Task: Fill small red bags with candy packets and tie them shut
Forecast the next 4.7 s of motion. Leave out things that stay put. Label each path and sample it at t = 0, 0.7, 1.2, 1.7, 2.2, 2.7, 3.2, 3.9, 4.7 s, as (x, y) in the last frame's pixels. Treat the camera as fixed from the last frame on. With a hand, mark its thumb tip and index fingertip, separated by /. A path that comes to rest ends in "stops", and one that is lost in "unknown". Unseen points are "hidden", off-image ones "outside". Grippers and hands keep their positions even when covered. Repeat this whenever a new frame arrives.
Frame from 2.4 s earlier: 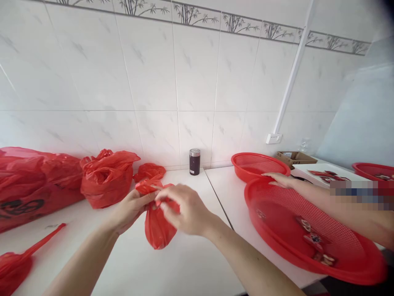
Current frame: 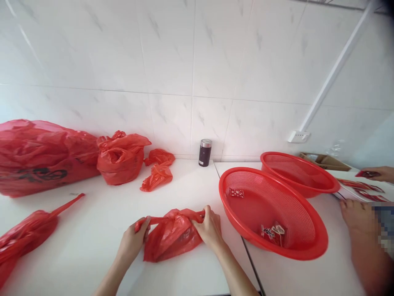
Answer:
small red plastic bag: (174, 235) (165, 238) outside outside outside outside outside stops
small red plastic bag: (157, 178) (157, 178) (157, 178) (157, 178) (157, 178) (157, 178) (166, 182) (168, 209) (165, 224)
small red plastic bag: (28, 234) (28, 234) (28, 234) outside outside outside hidden hidden hidden
left hand: (149, 217)/(147, 233) (165, 218)/(169, 214) outside (33, 231)/(18, 225) outside (56, 220)/(46, 209) (162, 186)/(160, 185) (131, 226)/(127, 224) (146, 224)/(152, 221)
right hand: (191, 218)/(201, 216) (198, 215)/(199, 208) (197, 214)/(198, 210) (195, 215)/(197, 212) (195, 215)/(196, 213) (194, 214)/(195, 213) (196, 211)/(196, 210) (192, 209)/(185, 200) (197, 247)/(180, 242)

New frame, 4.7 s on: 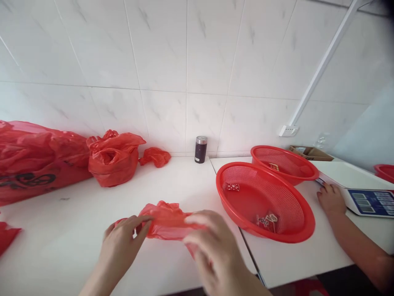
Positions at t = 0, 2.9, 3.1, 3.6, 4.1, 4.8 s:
small red plastic bag: (166, 222) hidden (191, 250) (188, 246) (183, 245) (168, 237)
handful of red candy packets: (267, 220) (222, 190) (203, 199) (193, 234) (194, 234) hidden
right hand: (200, 242)/(183, 238) (251, 191)/(244, 184) (204, 207)/(190, 197) (242, 187)/(237, 181) (224, 197)/(217, 194) (230, 180)/(219, 186)

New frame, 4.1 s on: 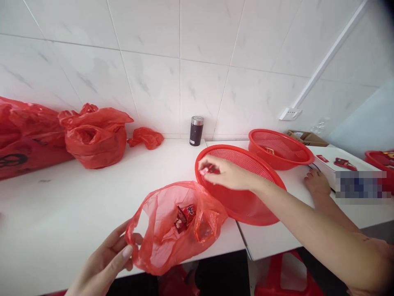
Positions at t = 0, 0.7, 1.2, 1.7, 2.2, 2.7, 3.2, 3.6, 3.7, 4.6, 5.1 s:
small red plastic bag: (175, 226) (156, 225) (147, 227) (136, 250) (149, 212) (141, 230) (134, 226) (143, 216) (145, 216) (138, 215) (138, 226)
right hand: (219, 182)/(211, 179) (227, 164)/(214, 170) (202, 147)/(191, 149) (149, 178)/(149, 167) (158, 168)/(149, 164) (151, 190)/(160, 195) (172, 195)/(175, 195) (158, 212)/(159, 212) (162, 211)/(163, 211) (164, 209)/(173, 214) (175, 201)/(180, 205)

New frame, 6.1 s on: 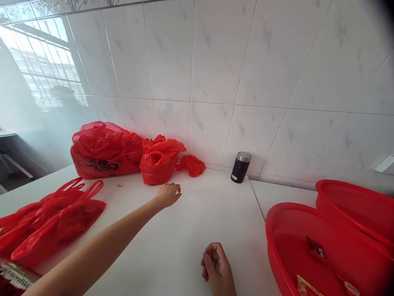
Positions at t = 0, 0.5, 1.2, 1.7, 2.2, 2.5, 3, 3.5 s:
small red plastic bag: (191, 165) (193, 165) (194, 244) (189, 269) (201, 292) (196, 285) (193, 270) (203, 267)
left hand: (180, 194)/(179, 190) (199, 173)/(198, 170) (160, 239)/(159, 234) (131, 253)/(127, 256) unknown
right hand: (203, 252)/(204, 258) (198, 251)/(202, 257) (225, 246)/(220, 237) (230, 250)/(235, 231) (238, 293)/(228, 282) outside/(213, 283) (223, 284)/(210, 242) (213, 293)/(204, 276)

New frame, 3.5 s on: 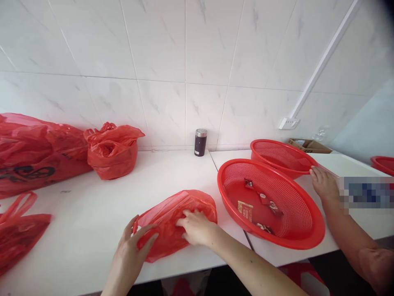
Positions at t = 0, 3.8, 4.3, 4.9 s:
small red plastic bag: (175, 222) (190, 238) (187, 238) (183, 239)
handful of dark red candy packets: (270, 204) (185, 242) (186, 244) (187, 247)
gold and red candy packet: (245, 211) (245, 211) (239, 207) (182, 224)
left hand: (150, 233)/(152, 226) (165, 241)/(160, 211) unknown

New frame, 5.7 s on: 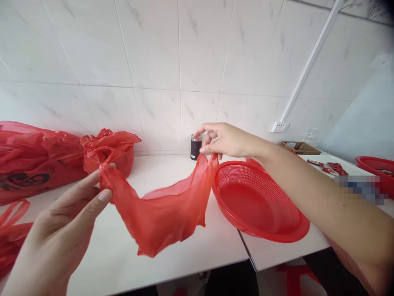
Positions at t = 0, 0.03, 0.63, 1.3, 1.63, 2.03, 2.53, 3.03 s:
small red plastic bag: (163, 215) (163, 212) (161, 212) (166, 211) (164, 227) (164, 218) (165, 219) (163, 215)
left hand: (109, 187)/(105, 165) (110, 184)/(106, 162) (161, 162)/(159, 174) (156, 190)/(163, 191) (156, 192)/(162, 192) (129, 225)/(135, 228) (148, 200)/(150, 207) (144, 205)/(145, 210)
right hand: (199, 153)/(193, 143) (199, 150)/(192, 140) (151, 158)/(148, 147) (168, 176)/(161, 175) (172, 182)/(177, 192) (182, 190)/(185, 196) (179, 193)/(181, 196) (198, 185)/(203, 184)

